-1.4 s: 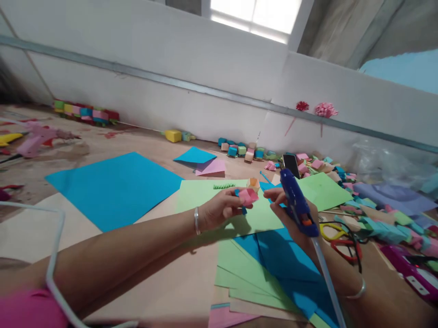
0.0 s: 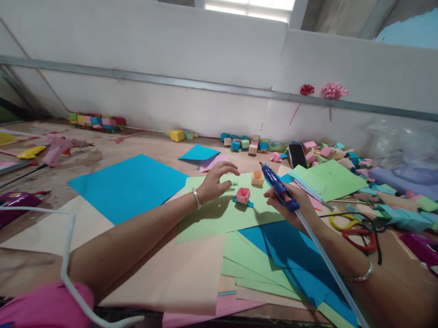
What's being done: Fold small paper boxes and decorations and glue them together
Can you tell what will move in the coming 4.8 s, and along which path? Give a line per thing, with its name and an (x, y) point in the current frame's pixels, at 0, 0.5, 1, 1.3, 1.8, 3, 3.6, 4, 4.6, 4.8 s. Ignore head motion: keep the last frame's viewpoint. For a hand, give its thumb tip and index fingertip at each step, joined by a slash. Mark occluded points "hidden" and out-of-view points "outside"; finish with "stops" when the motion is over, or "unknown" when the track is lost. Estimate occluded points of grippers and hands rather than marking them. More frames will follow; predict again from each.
blue hot glue gun: (279, 189) (269, 194) (269, 193) (269, 194) (271, 193) (296, 184) (306, 184) (302, 192) (291, 201) (290, 201)
green folded paper spring: (233, 184) hidden hidden hidden hidden (241, 175) (244, 163) (239, 170) stops
left hand: (232, 183)/(240, 178) (245, 208)/(247, 193) (249, 209)/(248, 196) (248, 207)/(247, 199) (248, 193)/(248, 186) (250, 183)/(243, 177) (246, 167)/(247, 177) (242, 171)/(247, 171) (238, 169)/(248, 169) (238, 169)/(248, 170)
right hand: (269, 201)/(271, 198) (257, 208)/(260, 210) (257, 208)/(262, 211) (256, 206)/(259, 209) (259, 205)/(259, 205) (277, 192)/(278, 197) (285, 196)/(295, 205) (277, 206)/(291, 212) (269, 211)/(293, 220) (268, 212)/(289, 220)

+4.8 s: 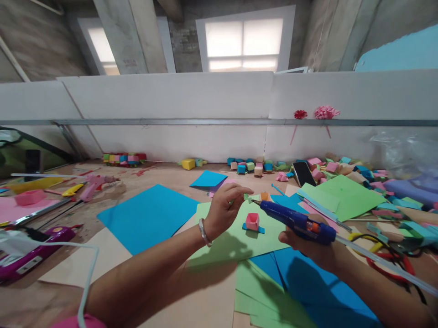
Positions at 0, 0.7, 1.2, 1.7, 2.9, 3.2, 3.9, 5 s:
blue hot glue gun: (298, 222) (297, 222) (293, 224) (345, 185) (348, 212) stops
green folded paper spring: (247, 197) (247, 197) (245, 195) (238, 185) (264, 164) (270, 189) (263, 191) (266, 193)
left hand: (244, 194)/(254, 194) (244, 193)/(254, 194) (243, 193)/(252, 192) (240, 185)/(244, 185) (265, 173)/(262, 157) (262, 208)/(262, 188) (262, 207)/(264, 198) (261, 207)/(264, 198)
right hand: (277, 235)/(300, 244) (276, 235)/(296, 245) (275, 238)/(299, 244) (353, 199)/(349, 190) (267, 158)/(263, 166) (277, 191)/(270, 185) (270, 192)/(266, 196) (268, 202)/(264, 203)

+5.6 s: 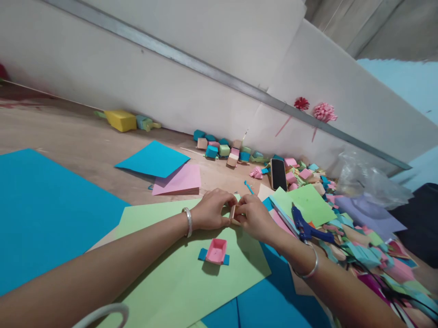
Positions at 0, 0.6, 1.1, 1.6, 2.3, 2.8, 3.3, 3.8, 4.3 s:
blue hot glue gun: (306, 228) (306, 228) (306, 228) (303, 226) (300, 224) (304, 233) (311, 247) (322, 268) (314, 265)
peach paper box: (235, 215) (236, 213) (236, 211) (239, 216) (247, 215) (245, 218) (247, 237) stops
green folded paper spring: (237, 198) (237, 199) (237, 199) (251, 217) (253, 217) (254, 213) (260, 233) stops
left hand: (229, 222)/(234, 209) (229, 221)/(234, 211) (232, 224)/(234, 212) (234, 229)/(240, 203) (254, 225)/(256, 215) (256, 221)/(246, 222) (262, 245)/(264, 240) stops
right hand: (236, 217)/(233, 221) (237, 221)/(243, 227) (232, 221)/(240, 222) (271, 209)/(261, 204) (316, 233)/(302, 216) unknown

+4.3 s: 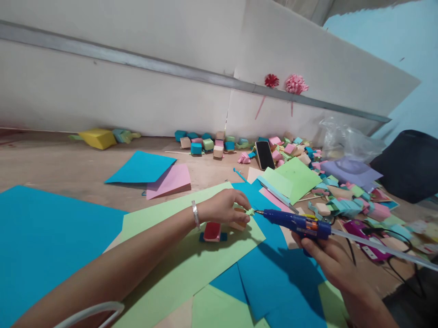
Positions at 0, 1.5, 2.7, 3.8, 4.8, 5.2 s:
blue hot glue gun: (297, 224) (306, 224) (303, 190) stops
pink paper box with blue tabs: (212, 231) (212, 231) (212, 231) (221, 230) (224, 221) (222, 225)
peach paper box: (237, 219) (239, 221) (241, 214) (240, 234) hidden hidden
green folded paper spring: (249, 211) (249, 211) (247, 199) (227, 231) (239, 222) hidden
left hand: (252, 221)/(251, 217) (251, 220)/(251, 218) (246, 212)/(246, 204) (220, 232)/(217, 224) (215, 236)/(216, 213) (211, 237)/(215, 215)
right hand: (301, 239)/(291, 238) (311, 236)/(301, 236) (244, 202)/(247, 203) (230, 230)/(228, 233) (238, 224)/(234, 229) (235, 227)/(231, 231)

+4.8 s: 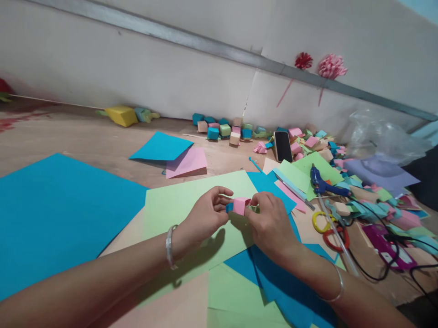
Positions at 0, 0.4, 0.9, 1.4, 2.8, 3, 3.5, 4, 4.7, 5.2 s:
pink paper box with blue tabs: (240, 206) (237, 209) (236, 210) (238, 208) (231, 199) (231, 201) (231, 206) (227, 209) (230, 208) (231, 210)
peach paper box: hidden hidden hidden hidden (259, 202) (257, 203) (249, 207) (248, 209) (245, 213) (241, 217)
green folded paper spring: (254, 209) hidden hidden hidden (243, 201) (242, 203) (237, 206) (238, 209) hidden hidden
left hand: (231, 218)/(232, 197) (227, 219)/(230, 199) (228, 218)/(230, 200) (239, 216)/(245, 197) (235, 212)/(231, 190) (236, 213)/(230, 193) (241, 207)/(234, 199) (241, 208)/(240, 201) (231, 216)/(243, 195) (239, 235)/(239, 183)
right hand: (253, 210)/(248, 215) (249, 213)/(244, 217) (247, 215)/(242, 217) (251, 212)/(241, 206) (261, 208)/(255, 192) (260, 208)/(254, 190) (258, 207)/(249, 193) (257, 208)/(247, 194) (257, 211)/(243, 198) (250, 215)/(239, 200)

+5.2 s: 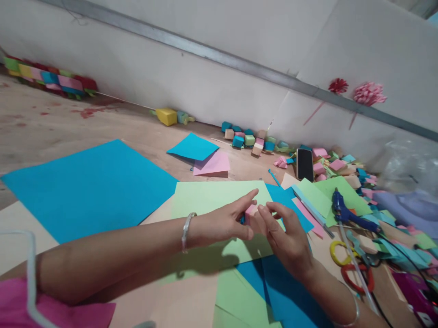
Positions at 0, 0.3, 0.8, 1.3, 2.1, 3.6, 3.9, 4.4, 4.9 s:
pink paper box with blue tabs: (250, 213) (249, 216) (248, 217) (258, 212) (249, 151) (227, 161) (227, 162) (227, 163) (232, 161)
peach paper box: (259, 223) (257, 224) (255, 215) (263, 205) (251, 146) (233, 158) (231, 159) (232, 159) (238, 156)
left hand: (257, 238)/(260, 191) (256, 237)/(260, 192) (257, 202)/(263, 211) (246, 186)/(255, 205) (240, 195)/(240, 196) (222, 163)/(220, 165) (220, 166)/(219, 168) (220, 166)/(219, 169) (228, 163)/(225, 161)
right hand: (267, 223)/(260, 206) (265, 225)/(258, 207) (259, 231)/(259, 205) (266, 214)/(261, 197) (250, 152)/(248, 146) (229, 167)/(230, 153) (229, 169)/(230, 154) (229, 169)/(231, 154) (234, 167)/(238, 149)

